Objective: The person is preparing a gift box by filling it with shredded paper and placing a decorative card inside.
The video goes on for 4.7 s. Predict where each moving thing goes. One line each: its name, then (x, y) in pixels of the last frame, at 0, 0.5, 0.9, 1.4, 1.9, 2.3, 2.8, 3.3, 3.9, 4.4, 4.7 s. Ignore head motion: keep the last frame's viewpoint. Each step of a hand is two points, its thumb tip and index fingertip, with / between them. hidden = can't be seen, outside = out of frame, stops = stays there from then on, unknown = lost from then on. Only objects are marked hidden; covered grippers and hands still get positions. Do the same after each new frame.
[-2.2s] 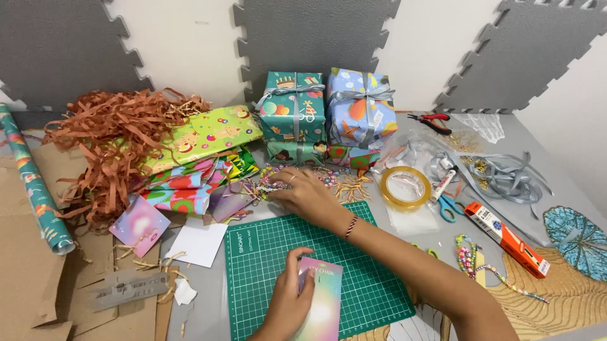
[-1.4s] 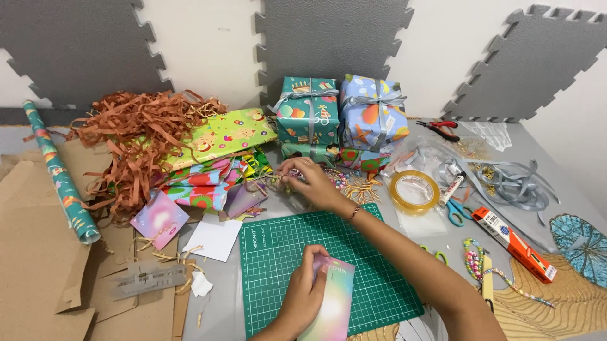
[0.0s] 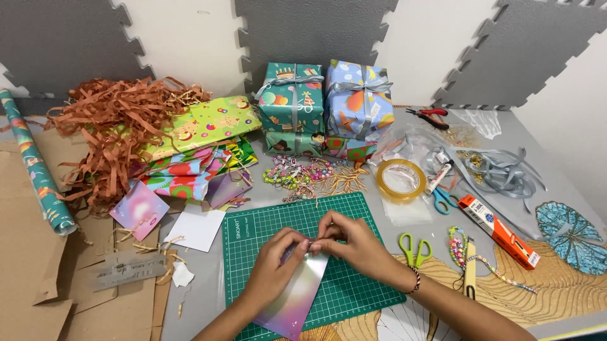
pastel gradient keychain card: (296, 292) (296, 296) (298, 298) (301, 298) (318, 285) (327, 288) (315, 298) (311, 301) (311, 294) (304, 301) (300, 303)
pink beaded keychain: (312, 246) (314, 246) (315, 247) (316, 247) (316, 246) (319, 249) (319, 256) (322, 260) (321, 247) (319, 258) (326, 264)
left hand: (307, 242)/(313, 249) (303, 243)/(305, 252) (306, 244)/(308, 256) (306, 246)/(310, 261) (299, 242)/(295, 233) (306, 246)/(317, 244) (309, 250)/(320, 247) (311, 254)/(324, 254) (314, 252)/(316, 261) (310, 256)/(308, 274) (316, 263)/(308, 280)
right hand: (311, 246)/(318, 240) (314, 253)/(308, 243) (315, 251)/(309, 240) (316, 248)/(310, 241) (319, 251)/(317, 241) (325, 251)/(326, 244) (325, 261)/(321, 249) (326, 263)/(326, 253) (323, 254)/(318, 241) (327, 258)/(325, 258) (323, 263)/(327, 266)

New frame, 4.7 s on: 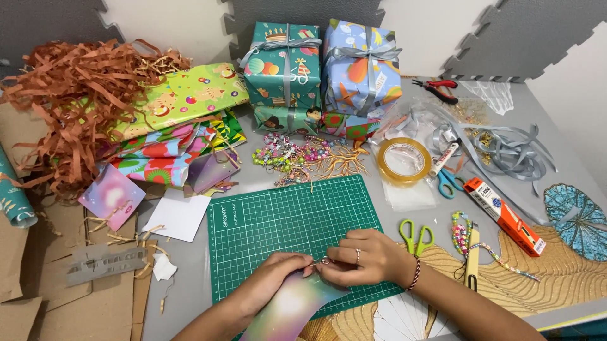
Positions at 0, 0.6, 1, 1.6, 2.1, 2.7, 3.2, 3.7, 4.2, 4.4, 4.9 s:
pastel gradient keychain card: (294, 302) (289, 306) (292, 302) (306, 301) (308, 302) (306, 300) (314, 265) (317, 284) (311, 291) stops
pink beaded keychain: (323, 262) (329, 259) (318, 268) (321, 262) (319, 264) (317, 263) (321, 245) (324, 244) (320, 248) (320, 247) (321, 253)
left hand: (312, 258)/(303, 277) (316, 270)/(305, 285) (314, 266)/(298, 282) (311, 258)/(313, 263) (314, 263)/(317, 266) (312, 262)/(315, 265) (308, 251)/(285, 230) (307, 250)/(317, 252) (307, 251)/(318, 256) (307, 251)/(316, 243) (310, 255)/(321, 253)
right hand: (320, 261)/(324, 266) (325, 277)/(321, 270) (328, 281)/(320, 271) (320, 267)/(329, 258) (319, 266)/(332, 263) (319, 265)/(323, 262) (328, 251)/(331, 250) (325, 248)/(333, 256) (321, 252)/(324, 255) stops

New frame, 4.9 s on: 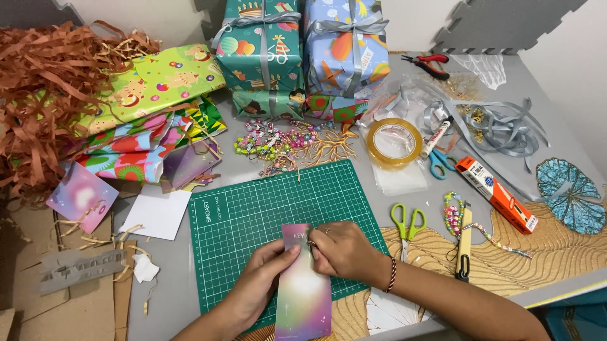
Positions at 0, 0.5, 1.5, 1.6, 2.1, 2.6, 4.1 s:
pastel gradient keychain card: (304, 282) (304, 286) (295, 286) (295, 286) (295, 283) (291, 277) (276, 270)
pink beaded keychain: (311, 244) (308, 250) (329, 246) (327, 244) (324, 236) (326, 224) (315, 231)
left hand: (299, 248)/(311, 244) (297, 250)/(305, 255) (295, 241)/(311, 233) (295, 240)/(309, 231) (298, 241)/(314, 247) (291, 238)/(297, 224) (268, 224)/(302, 221)
right hand: (312, 247)/(318, 247) (316, 249)/(319, 251) (318, 232)/(318, 233) (318, 234)/(311, 231) (327, 220)/(320, 212) (320, 226)/(310, 216) (314, 228)/(304, 215)

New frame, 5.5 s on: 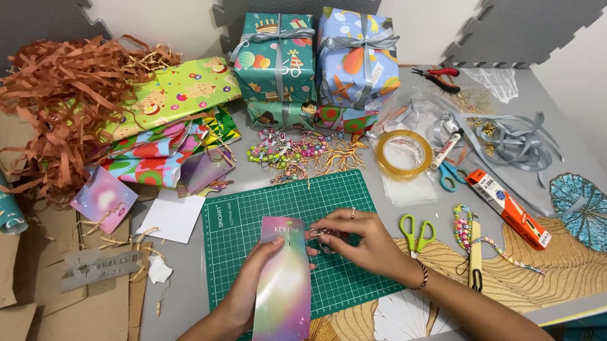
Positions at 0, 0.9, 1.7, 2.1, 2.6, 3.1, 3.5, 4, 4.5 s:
pastel gradient keychain card: (283, 280) (280, 278) (284, 284) (289, 257) stops
pink beaded keychain: (324, 238) (327, 236) (333, 243) (328, 223) (322, 241) (314, 263) stops
left hand: (281, 236)/(307, 238) (272, 234)/(307, 234) (280, 244)/(315, 247) (282, 227)/(282, 226) (318, 267)/(315, 271) (306, 257)/(310, 270) (307, 261)/(314, 273) (310, 262)/(313, 271) (286, 233)/(258, 224)
right hand: (322, 237)/(311, 225) (324, 244)/(313, 236) (322, 250)/(338, 253) (324, 228)/(338, 238) (320, 275)/(335, 280) (318, 271)/(317, 253) (321, 265)/(316, 253) stops

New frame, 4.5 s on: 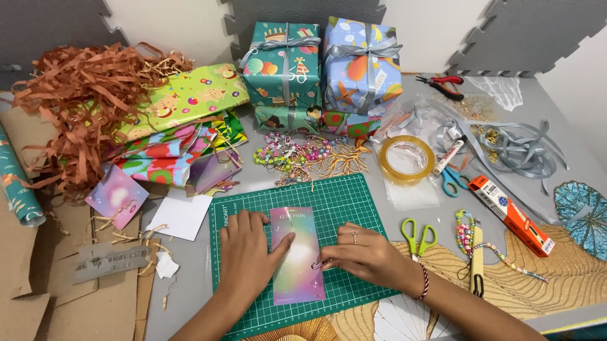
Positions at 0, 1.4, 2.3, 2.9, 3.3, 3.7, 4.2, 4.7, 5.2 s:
pastel gradient keychain card: (296, 255) (306, 268) (318, 285) (314, 285) (314, 283) (312, 277) (312, 273) (321, 276) (321, 278)
pink beaded keychain: (322, 264) (328, 246) (328, 263) (327, 258) (330, 252) (328, 247) (328, 246) (329, 244) (328, 250)
left hand: (291, 234)/(264, 225) (294, 236)/(294, 240) (310, 253)/(320, 256) (309, 249)/(313, 253) (304, 246)/(314, 229) (299, 244)/(312, 242) (301, 247)/(311, 246) (305, 250)/(317, 244) (304, 251)/(318, 245)
right hand: (327, 266)/(321, 252) (318, 254)/(318, 249) (323, 275)/(322, 264) (320, 265)/(321, 258) (321, 261)/(323, 256) (321, 255)/(320, 249) (320, 255)/(319, 248) (321, 251)/(320, 250) (323, 257)/(319, 253)

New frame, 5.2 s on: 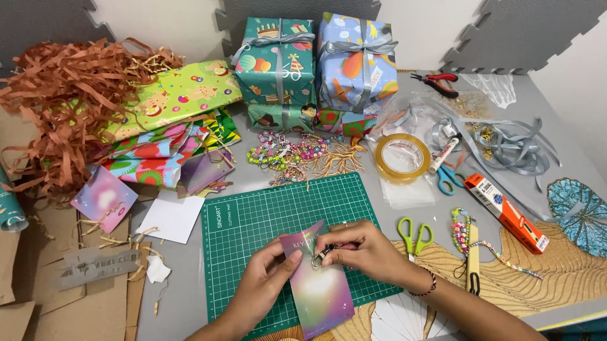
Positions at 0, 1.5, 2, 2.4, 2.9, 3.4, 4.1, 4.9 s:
pastel gradient keychain card: (317, 280) (316, 278) (313, 281) (305, 277) (303, 274) (303, 274) (302, 275) (298, 274)
pink beaded keychain: (324, 253) (324, 254) (338, 219) (323, 131) hidden hidden hidden hidden
green beaded keychain: (266, 160) (266, 160) (266, 160) (266, 160) (266, 160) (263, 151) (238, 143) (238, 143)
left hand: (300, 253)/(313, 247) (305, 259)/(308, 251) (302, 251)/(304, 248) (293, 245)/(289, 228) (292, 244)/(289, 225) (292, 244)/(289, 227) (292, 244)/(290, 229) (287, 241)/(284, 224)
right hand: (319, 260)/(315, 256) (319, 259)/(316, 258) (332, 227)/(326, 222) (322, 149)/(318, 142) (277, 134)/(289, 137) (257, 122)/(255, 117) (282, 179)/(279, 174) (274, 137)/(269, 134)

